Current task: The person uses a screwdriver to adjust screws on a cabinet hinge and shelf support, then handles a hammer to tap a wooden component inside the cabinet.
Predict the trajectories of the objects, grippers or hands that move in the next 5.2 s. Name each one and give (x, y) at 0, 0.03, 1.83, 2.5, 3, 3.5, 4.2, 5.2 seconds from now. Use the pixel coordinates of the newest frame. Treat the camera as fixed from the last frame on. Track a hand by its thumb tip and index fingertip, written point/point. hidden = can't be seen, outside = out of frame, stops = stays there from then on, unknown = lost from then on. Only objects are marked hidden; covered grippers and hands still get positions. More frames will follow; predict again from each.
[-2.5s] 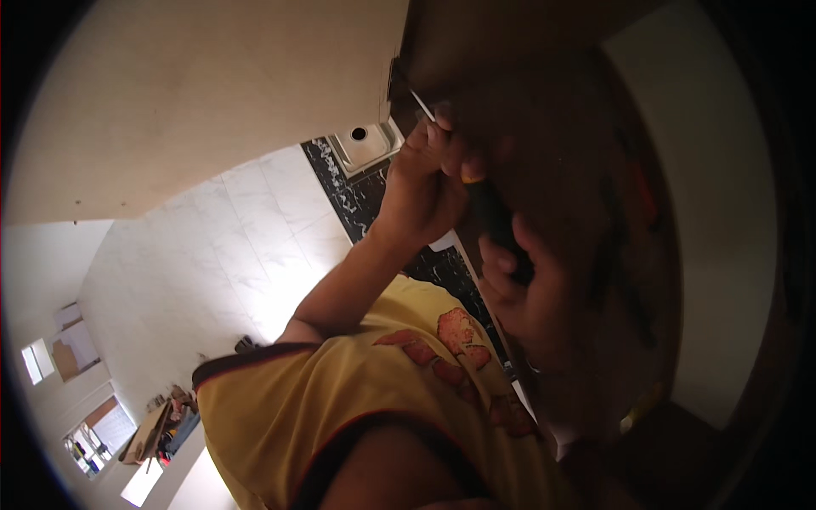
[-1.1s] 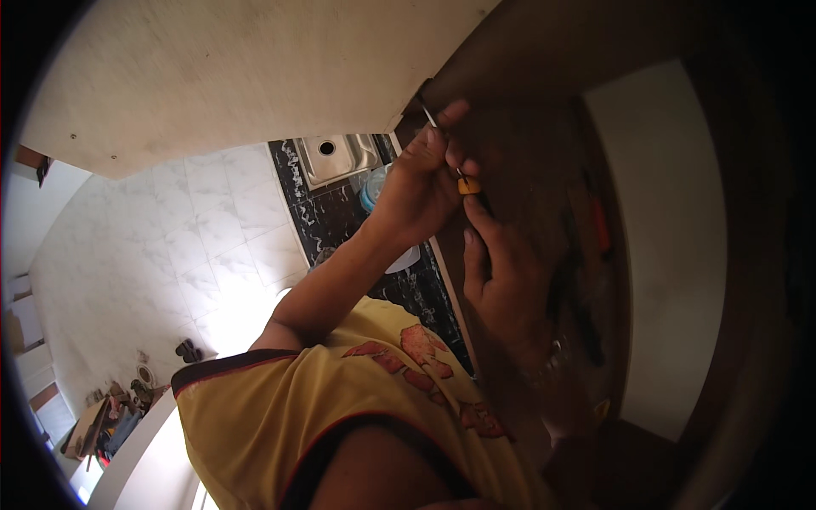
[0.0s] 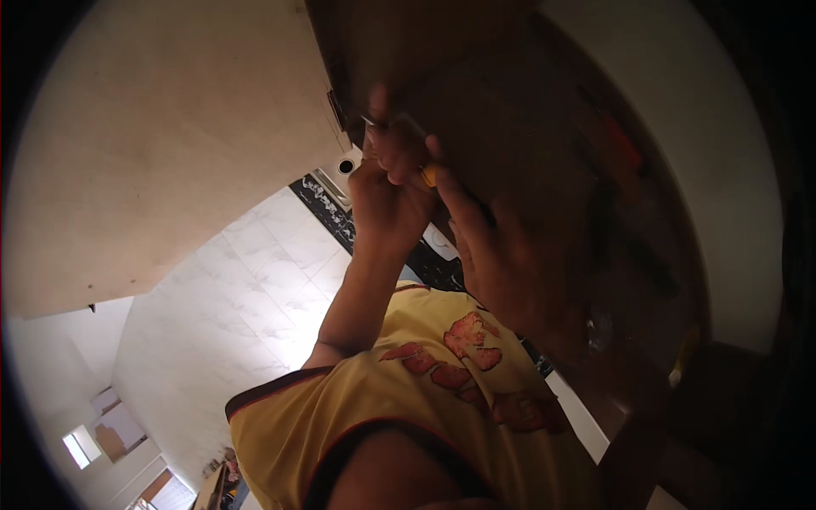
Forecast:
left hand: (388, 141)/(382, 89) (388, 143)/(380, 92) (380, 132)/(387, 78) (349, 123)/(379, 85) (425, 173)/(414, 127) (397, 140)/(410, 118) (360, 124)/(385, 104) (372, 132)/(395, 101)
right hand: (458, 223)/(449, 173) (458, 221)/(451, 169) (475, 214)/(447, 171) (452, 241)/(439, 165) (456, 221)/(441, 175) (479, 202)/(451, 175) (454, 210)/(441, 153) (452, 220)/(424, 170)

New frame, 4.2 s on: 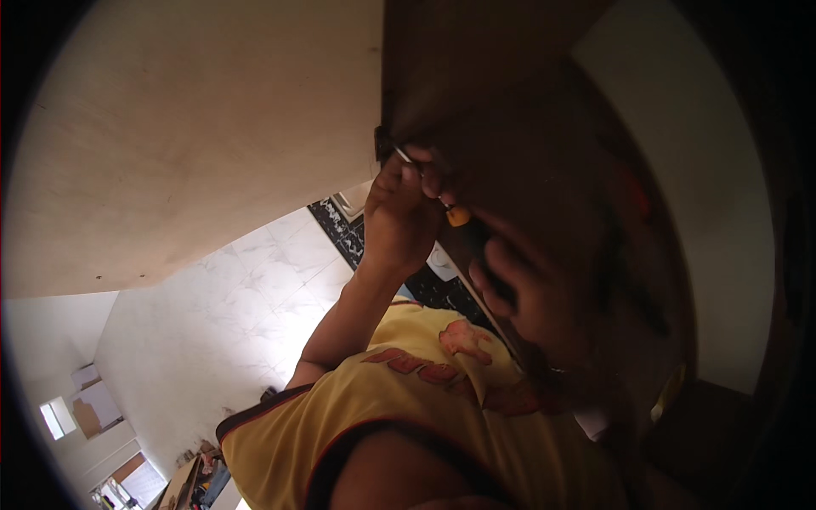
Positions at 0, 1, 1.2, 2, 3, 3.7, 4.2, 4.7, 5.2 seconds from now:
black and yellow screwdriver: (458, 215) (449, 218) (448, 224) (444, 226) (454, 206) (466, 212) (466, 211) (473, 218) (457, 225)
left hand: (402, 166)/(427, 149) (411, 173)/(434, 144) (419, 186)/(437, 161) (406, 174)/(435, 152) (407, 152)/(428, 151) (416, 146)/(439, 152) (418, 150)/(441, 149) (420, 156)/(447, 150) (409, 152)/(435, 148)
right hand: (483, 261)/(474, 203) (475, 266)/(458, 218) (467, 263)/(457, 213) (470, 279)/(457, 229) (474, 244)/(457, 212) (486, 255)/(478, 201) (482, 255)/(475, 202) (492, 259)/(484, 210) (480, 285)/(479, 228)

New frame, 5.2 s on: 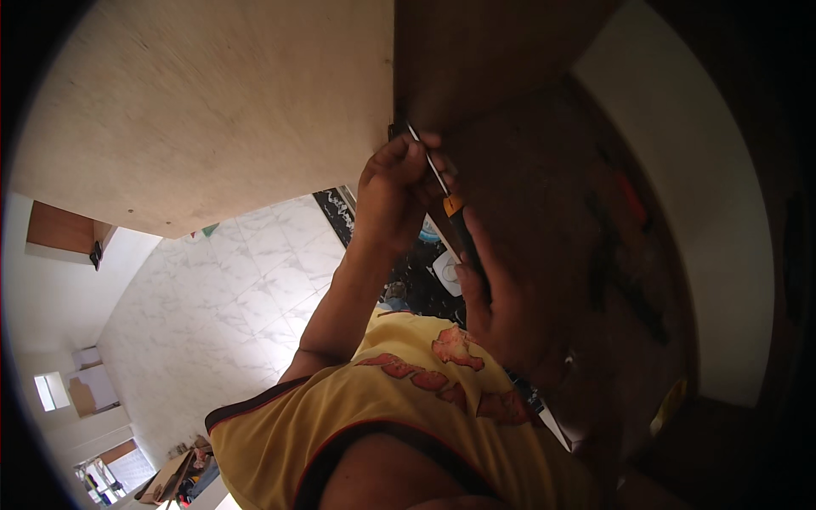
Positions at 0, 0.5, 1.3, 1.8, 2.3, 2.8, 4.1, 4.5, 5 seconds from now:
black and yellow screwdriver: (453, 204) (456, 204) (444, 196) (455, 202) (460, 198) (445, 189) (450, 173) (454, 183) (461, 180)
left hand: (414, 142)/(435, 139) (412, 150)/(434, 129) (398, 145)/(420, 120) (418, 160)/(440, 123) (471, 209)/(478, 174) (441, 211)/(483, 163) (461, 183)/(478, 149) (437, 199)/(479, 155) (449, 197)/(471, 172)
right hand: (472, 259)/(472, 206) (481, 245)/(475, 209) (463, 245)/(455, 198) (480, 267)/(469, 212) (477, 244)/(469, 199) (461, 244)/(456, 185) (477, 230)/(473, 172) (471, 241)/(465, 186) (496, 230)/(489, 189)

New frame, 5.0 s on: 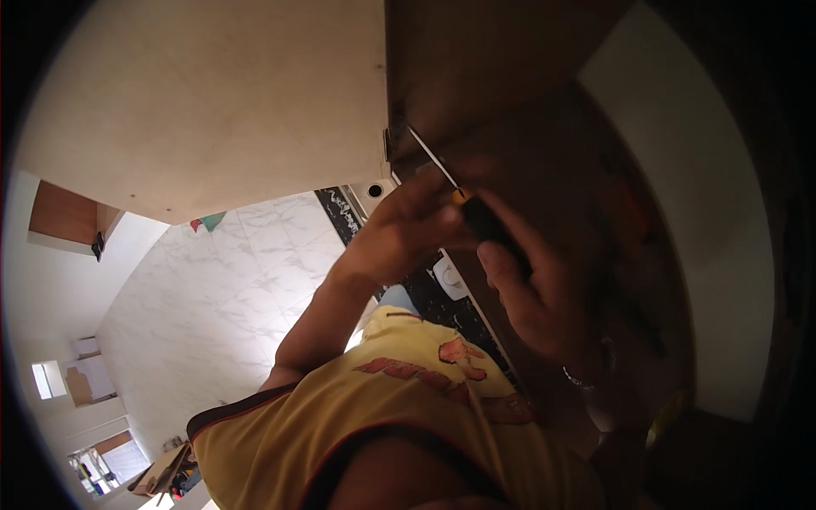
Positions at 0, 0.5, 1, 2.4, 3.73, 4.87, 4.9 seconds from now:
black and yellow screwdriver: (462, 196) (615, 198) (606, 202) hidden hidden hidden hidden
plywood cabinet door with cream handle: (223, 102) (188, 162) (292, 406) (663, 214) (623, 180) hidden hidden
left hand: (449, 214)/(473, 186) (196, 223)/(215, 183) (347, 381)/(370, 342) (544, 404)/(547, 329) (558, 413)/(536, 386) (566, 384)/(535, 378) (565, 383)/(535, 377)
right hand: (495, 251)/(491, 206) (614, 238)/(627, 202) (600, 228)/(614, 189) (632, 250)/(648, 216) (651, 301)/(669, 271) (614, 259)/(630, 235) (613, 257)/(629, 233)

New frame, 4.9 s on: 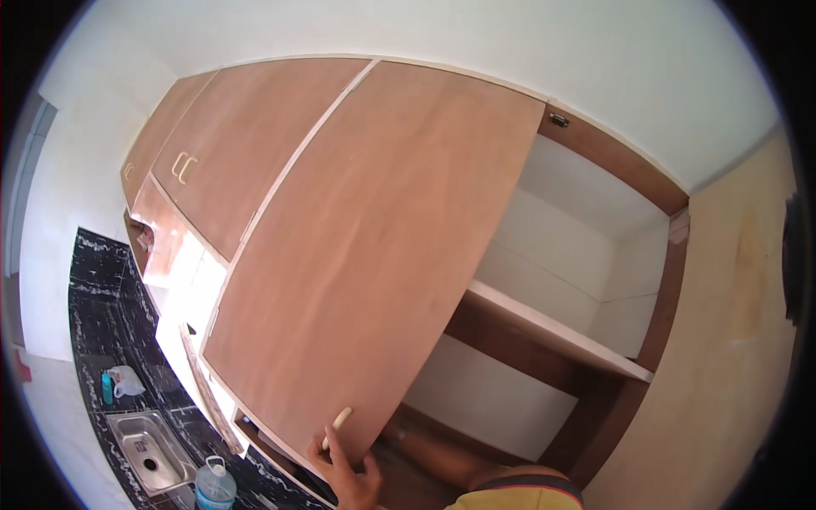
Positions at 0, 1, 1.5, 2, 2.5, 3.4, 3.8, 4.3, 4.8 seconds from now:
black and yellow screwdriver: hidden hidden (319, 377) (320, 368) (385, 382) (396, 406) (428, 388) (444, 395) (421, 394)
plywood cabinet door with cream handle: (376, 249) (368, 221) (129, 246) (142, 248) (147, 256) stops
black claw hammer: hidden hidden hidden hidden (377, 421) (384, 409) (414, 391) (431, 396) (407, 397)
small brown wood block: hidden hidden hidden hidden (354, 415) (354, 415) (348, 403) (363, 394) (351, 391)
left hand: (362, 456)/(326, 425) (297, 478)/(251, 452) (70, 349)/(64, 339) (147, 317)/(154, 314) (277, 356)/(268, 355) (336, 392)/(342, 388) (351, 397)/(359, 384) (360, 383)/(360, 383) (340, 379)/(346, 375)
right hand: (356, 414)/(360, 397) (325, 401)/(328, 380) (329, 396)/(332, 385) (334, 388)/(335, 373) (391, 396)/(394, 387) (411, 422)/(413, 406) (436, 408)/(442, 395) (449, 414)/(456, 401) (429, 412)/(435, 399)

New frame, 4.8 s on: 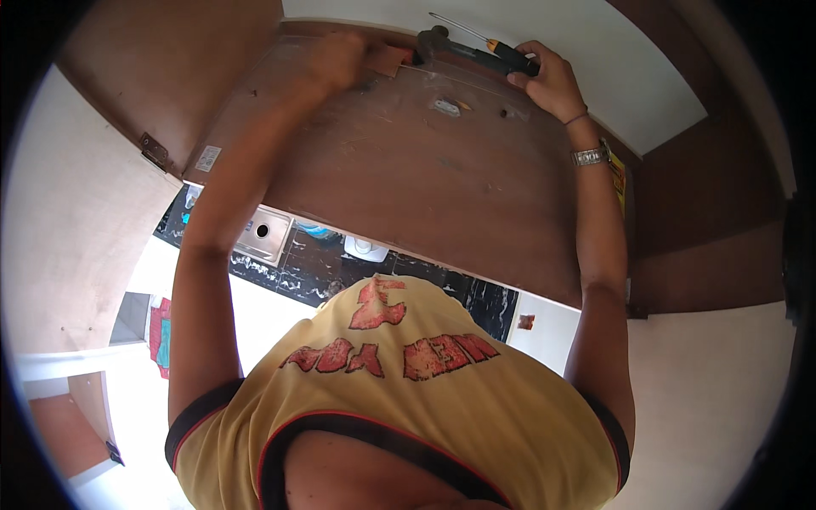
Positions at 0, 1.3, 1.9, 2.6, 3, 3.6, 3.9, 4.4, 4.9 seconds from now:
black and yellow screwdriver: (492, 46) (439, 39) (263, 147) (231, 154) (224, 154) (222, 155) (221, 157) (220, 154) (213, 152)
black claw hammer: (469, 55) (441, 75) stops
small brown wood block: (386, 59) (343, 50) stops
left hand: (360, 55)/(367, 44) (409, 130)/(410, 120) (173, 156)/(183, 146) (167, 152)/(173, 139) (166, 152)/(163, 137) (163, 156)/(159, 141) (162, 159)/(160, 140) (166, 156)/(164, 133) (171, 154)/(168, 127)
right hand: (509, 75)/(516, 52) (445, 72)/(454, 51) (290, 164)/(286, 139) (244, 169)/(241, 145) (242, 175)/(239, 146) (242, 176)/(239, 146) (242, 176)/(239, 149) (250, 177)/(235, 144) (237, 158)/(229, 148)

